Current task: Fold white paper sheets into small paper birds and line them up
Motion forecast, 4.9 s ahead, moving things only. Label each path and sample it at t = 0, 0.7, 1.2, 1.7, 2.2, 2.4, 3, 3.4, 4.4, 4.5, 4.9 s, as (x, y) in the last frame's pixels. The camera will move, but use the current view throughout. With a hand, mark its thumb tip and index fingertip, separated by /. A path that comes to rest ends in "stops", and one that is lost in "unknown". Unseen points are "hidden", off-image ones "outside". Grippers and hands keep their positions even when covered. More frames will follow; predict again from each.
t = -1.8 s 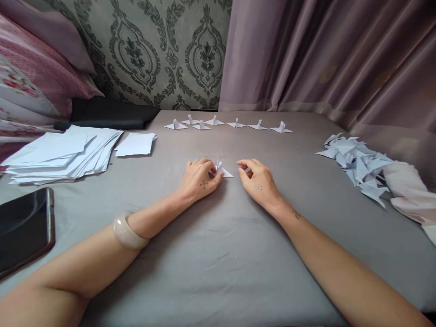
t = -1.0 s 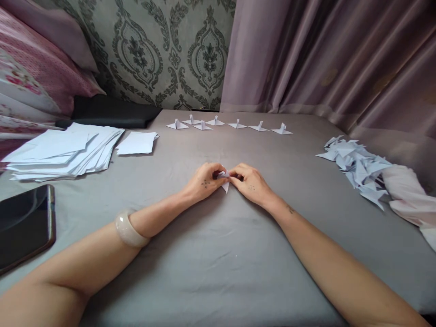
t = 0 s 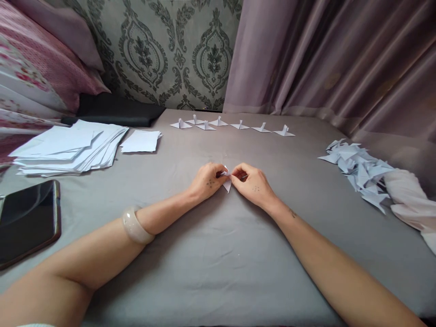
right hand: (232, 177)/(231, 178) (235, 179)/(231, 180) (238, 182)/(233, 182) (238, 180)/(232, 179) (229, 171)/(229, 179) (229, 169)/(231, 180) (230, 175)/(236, 179) (233, 175)/(237, 178) (234, 176)/(237, 178) (235, 176)/(238, 178) (236, 173)/(237, 175)

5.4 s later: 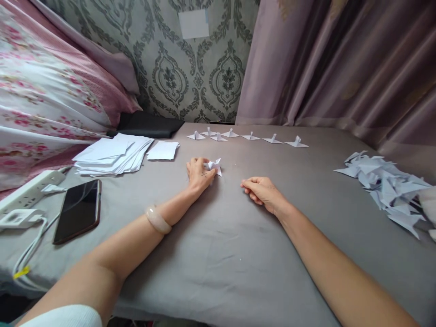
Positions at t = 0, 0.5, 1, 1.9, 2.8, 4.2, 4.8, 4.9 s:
white folded paper bird: (216, 166) (221, 161) (242, 139) stops
left hand: (215, 169)/(210, 163) (218, 162)/(217, 165) (240, 139)/(238, 143) (241, 144)/(237, 146) (222, 177)/(224, 174) (210, 180)/(215, 180) (190, 175)/(191, 180) (200, 173)/(200, 179)
right hand: (242, 183)/(243, 187) (243, 183)/(243, 188) (242, 183)/(242, 190) (243, 183)/(242, 190) (241, 143)/(240, 144) (233, 173)/(231, 174) (235, 182)/(229, 182) (235, 182)/(230, 182)

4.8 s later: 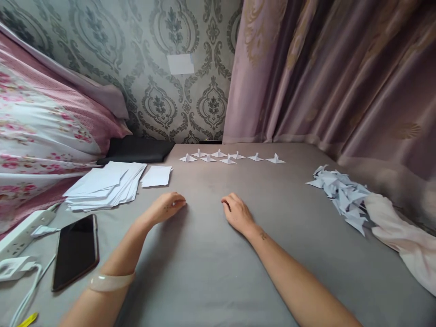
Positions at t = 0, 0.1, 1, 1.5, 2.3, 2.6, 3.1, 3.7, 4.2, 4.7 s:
small white paper sheet: (157, 175) (157, 175) (157, 175) (160, 171) (159, 173) (130, 171) (114, 176) (210, 185) (217, 203) (213, 208)
left hand: (186, 202)/(187, 206) (195, 199)/(194, 203) (171, 178)/(158, 172) (164, 176)/(162, 178) (155, 170)/(156, 178) (134, 175)/(124, 171) (112, 179)/(110, 180) (198, 181)/(194, 185) (209, 195)/(206, 196) (204, 193)/(204, 196)
right hand: (226, 203)/(221, 203) (226, 204)/(221, 204) (226, 203)/(221, 204) (226, 204)/(221, 204) (226, 204)/(221, 204) (225, 204)/(222, 204) (225, 203)/(222, 203) (228, 193)/(223, 197) (221, 201)/(221, 200) (219, 205)/(225, 193)

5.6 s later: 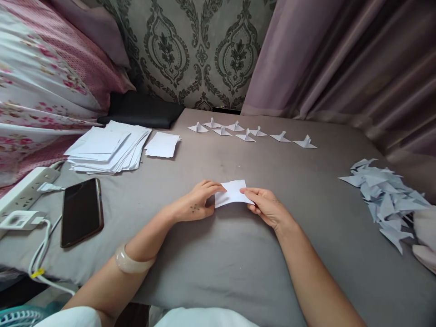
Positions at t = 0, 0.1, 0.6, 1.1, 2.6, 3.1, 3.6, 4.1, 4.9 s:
left hand: (210, 207)/(230, 194) (212, 207)/(231, 195) (220, 195)/(224, 198) (219, 189)/(215, 201) (216, 187)/(212, 196) (216, 188)/(215, 190) (214, 200)/(221, 200) (202, 208)/(218, 202) (221, 201)/(226, 199)
right hand: (243, 192)/(240, 192) (244, 190)/(240, 190) (252, 204)/(242, 194) (246, 192)/(249, 205) (244, 191)/(249, 200) (245, 191)/(247, 194) (237, 203)/(232, 201) (211, 217)/(218, 197) (250, 195)/(247, 196)

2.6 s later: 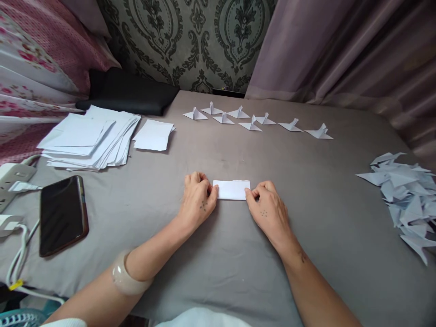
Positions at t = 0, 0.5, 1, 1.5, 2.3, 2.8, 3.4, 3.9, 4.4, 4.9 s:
left hand: (215, 186)/(211, 196) (216, 188)/(214, 189) (213, 201)/(221, 201) (200, 211)/(218, 202) (221, 204)/(226, 199) (215, 188)/(226, 187) (216, 197)/(232, 192) (217, 199)/(233, 195) (225, 203)/(230, 202) (228, 201)/(227, 205)
right hand: (248, 190)/(253, 201) (249, 191)/(251, 194) (240, 206)/(234, 202) (210, 222)/(218, 197) (255, 197)/(251, 197) (245, 196)/(246, 199) (246, 211)/(242, 208) (235, 210)/(233, 212) (241, 215)/(238, 195) (244, 203)/(240, 203)

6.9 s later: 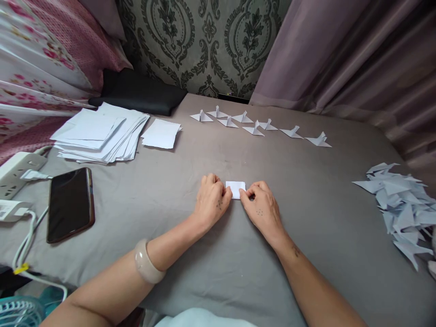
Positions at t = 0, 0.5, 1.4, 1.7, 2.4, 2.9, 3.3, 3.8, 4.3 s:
small white paper sheet: (236, 190) (236, 191) (236, 191) (239, 192) (239, 200) (236, 206) (234, 208) (233, 204) (227, 194)
left hand: (228, 187)/(224, 199) (230, 189)/(232, 192) (226, 196)/(233, 192) (237, 188)/(233, 189) (246, 192)/(242, 190) (246, 197)/(244, 200) (246, 199)/(243, 201) (245, 194)/(240, 197) (238, 185)/(234, 188)
right hand: (242, 191)/(247, 200) (242, 192)/(237, 191) (247, 214)/(234, 200) (252, 212)/(241, 207) (254, 202)/(248, 198) (248, 200)/(248, 199) (247, 201)/(247, 204) (248, 203)/(246, 205) (244, 219)/(242, 217)

